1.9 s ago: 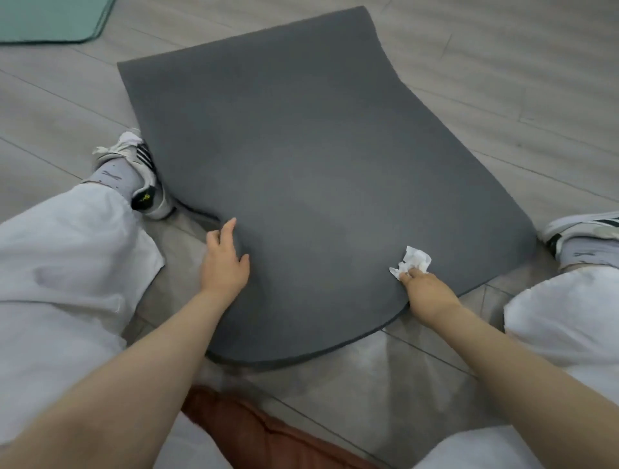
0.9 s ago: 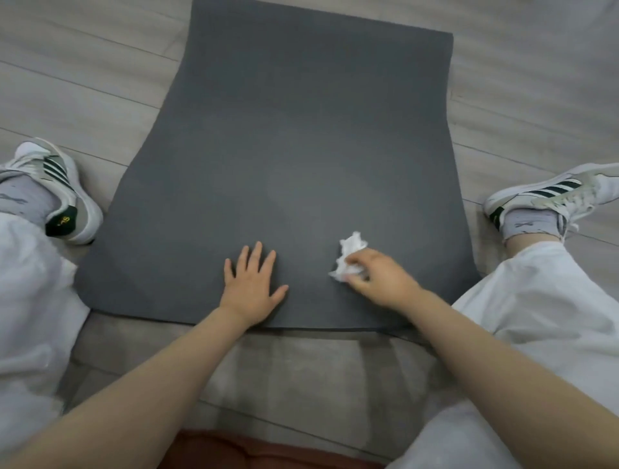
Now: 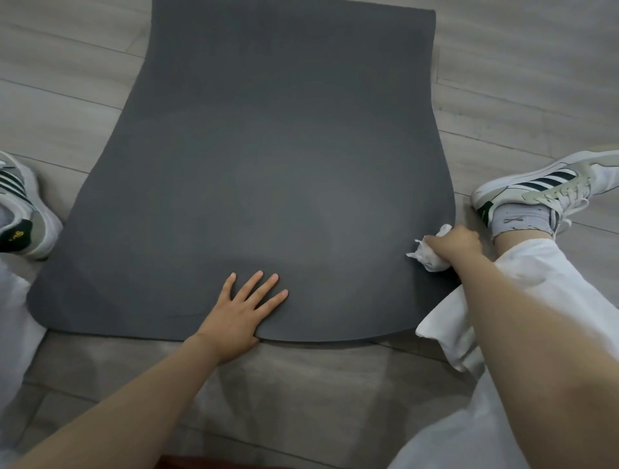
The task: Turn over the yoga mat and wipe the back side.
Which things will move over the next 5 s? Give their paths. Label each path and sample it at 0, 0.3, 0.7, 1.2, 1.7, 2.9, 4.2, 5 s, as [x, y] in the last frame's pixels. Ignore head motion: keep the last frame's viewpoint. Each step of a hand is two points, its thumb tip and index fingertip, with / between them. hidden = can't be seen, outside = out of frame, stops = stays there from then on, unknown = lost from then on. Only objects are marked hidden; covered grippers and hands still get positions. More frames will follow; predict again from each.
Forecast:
dark gray yoga mat: [276, 160] [268, 153] [269, 163] [272, 167] [280, 152] [298, 161] [268, 153] [270, 155]
crumpled white wipe: [430, 252] [403, 236] [394, 224] [409, 250] [409, 255] [286, 223] [298, 111] [293, 134]
left hand: [264, 337]/[282, 288] [239, 309]/[270, 278] [245, 326]/[255, 274] [224, 307]/[248, 270] [217, 262]/[244, 232] [173, 241]/[118, 232] [114, 211]/[116, 195] [112, 212]/[114, 196]
right hand: [426, 236]/[444, 241] [414, 219]/[423, 223] [405, 206]/[408, 210] [416, 230]/[431, 228] [418, 236]/[432, 238] [300, 226]/[300, 221] [292, 117]/[303, 109] [287, 140]/[299, 136]

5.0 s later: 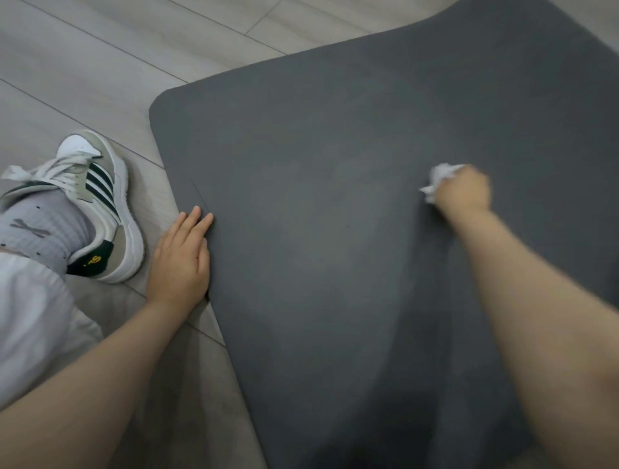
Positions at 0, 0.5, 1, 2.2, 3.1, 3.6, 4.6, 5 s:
dark gray yoga mat: [411, 208] [414, 206] [413, 204] [421, 214] [431, 218] [432, 222] [438, 229] [437, 221]
crumpled white wipe: [439, 181] [427, 180] [211, 325] [504, 226] [318, 319] [535, 262] [295, 441] [523, 271]
left hand: [202, 240]/[205, 216] [197, 241]/[204, 216] [195, 239]/[204, 216] [226, 286]/[210, 209] [229, 287]/[209, 207] [267, 331]/[232, 250] [273, 339]/[233, 250] [272, 337]/[232, 250]
right hand: [429, 188]/[446, 186] [419, 184]/[428, 186] [227, 335]/[224, 320] [499, 227]/[505, 240] [324, 334]/[325, 322] [533, 268]/[540, 269] [313, 464]/[315, 436] [526, 286]/[542, 272]

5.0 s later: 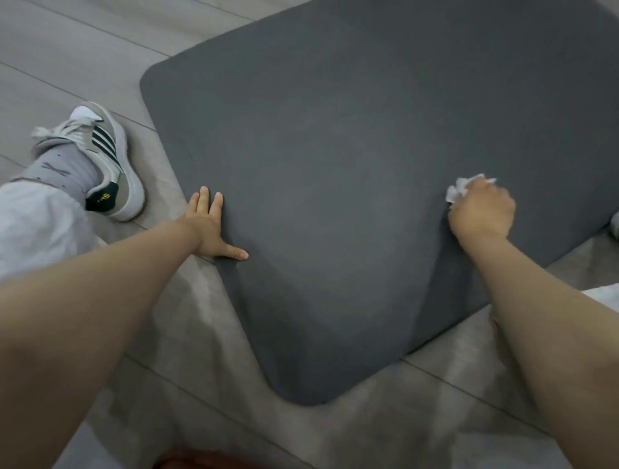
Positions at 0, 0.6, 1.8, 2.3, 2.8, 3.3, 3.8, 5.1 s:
crumpled white wipe: [462, 189] [376, 252] [268, 385] [434, 258] [475, 264] [293, 408] [510, 269] [368, 140]
left hand: [250, 255]/[215, 191] [260, 278]/[235, 241] [264, 307]/[239, 235] [264, 307]/[238, 234] [264, 307]/[238, 235] [264, 307]/[238, 235] [265, 308]/[239, 235] [287, 219]/[272, 185]
right hand: [464, 201]/[479, 188] [386, 265]/[381, 255] [293, 422]/[288, 395] [441, 258]/[453, 256] [477, 270]/[484, 264] [312, 432]/[306, 418] [525, 287]/[527, 276] [375, 144]/[379, 141]

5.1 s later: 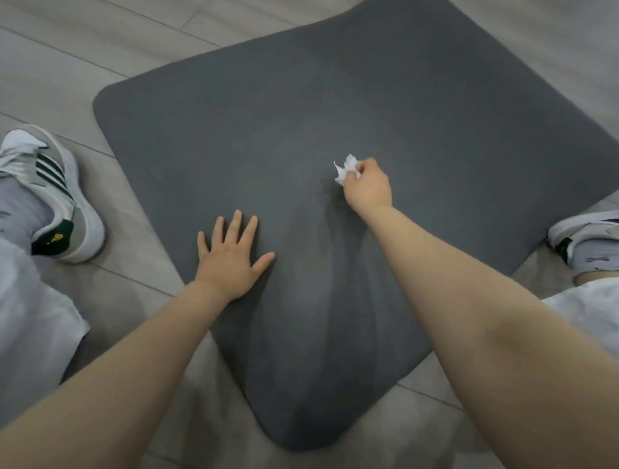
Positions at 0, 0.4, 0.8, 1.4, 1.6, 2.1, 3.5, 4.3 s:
dark gray yoga mat: [353, 179] [336, 173] [348, 185] [342, 191] [346, 191] [343, 189] [343, 185] [351, 186]
crumpled white wipe: [347, 170] [383, 186] [415, 222] [465, 297] [327, 194] [442, 294] [439, 297] [331, 261]
left hand: [273, 250]/[253, 215] [271, 257]/[250, 226] [271, 254]/[249, 222] [266, 256]/[250, 220] [265, 255]/[250, 219] [267, 257]/[250, 223] [255, 251]/[247, 221] [236, 256]/[240, 227]
right hand: [355, 174]/[357, 171] [384, 191]/[391, 191] [411, 226]/[425, 231] [463, 308]/[474, 310] [333, 206]/[343, 198] [440, 305]/[447, 306] [430, 312]/[439, 306] [348, 272]/[350, 261]

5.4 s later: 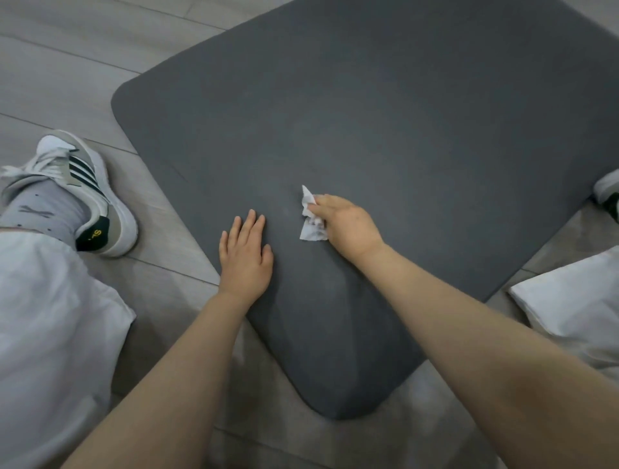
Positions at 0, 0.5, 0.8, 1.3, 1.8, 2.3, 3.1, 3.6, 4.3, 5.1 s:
dark gray yoga mat: [372, 155] [366, 158] [364, 156] [357, 154] [347, 155] [342, 159] [384, 164] [406, 160] [386, 159] [380, 148]
crumpled white wipe: [311, 216] [300, 218] [297, 253] [272, 266] [359, 395] [214, 227] [341, 422] [465, 260] [502, 245] [473, 252]
left hand: [263, 243]/[258, 214] [260, 246]/[255, 214] [234, 241]/[219, 216] [214, 238]/[213, 217] [205, 251]/[201, 220] [193, 250]/[180, 221] [247, 296]/[222, 263] [359, 352]/[357, 301] [446, 333]/[448, 286] [367, 314]/[408, 282]
right hand: [323, 223]/[312, 213] [318, 230]/[306, 216] [316, 260]/[291, 248] [284, 264]/[271, 260] [363, 371]/[338, 371] [232, 226]/[208, 211] [353, 410]/[328, 411] [488, 273]/[479, 269] [505, 256]/[526, 250] [470, 252]/[484, 247]

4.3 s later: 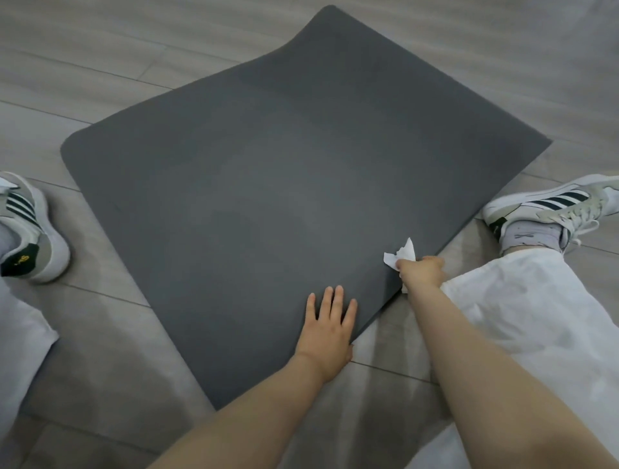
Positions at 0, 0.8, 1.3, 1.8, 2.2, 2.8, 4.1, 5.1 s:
dark gray yoga mat: [295, 189] [285, 180] [274, 152] [208, 151] [182, 212] [190, 212] [205, 227] [201, 220]
crumpled white wipe: [400, 257] [374, 264] [317, 251] [240, 249] [157, 333] [273, 318] [276, 304] [330, 191]
left hand: [350, 336]/[350, 293] [279, 323]/[313, 291] [200, 245]/[244, 241] [78, 233]/[143, 228] outside/[48, 315] [190, 365]/[216, 299] [167, 308]/[175, 280] [180, 258]/[183, 238]
right hand: [402, 267]/[421, 261] [368, 263]/[386, 260] [318, 253]/[325, 250] [235, 250]/[249, 247] [138, 334]/[168, 327] [269, 333]/[280, 309] [285, 301]/[284, 290] [341, 213]/[334, 209]

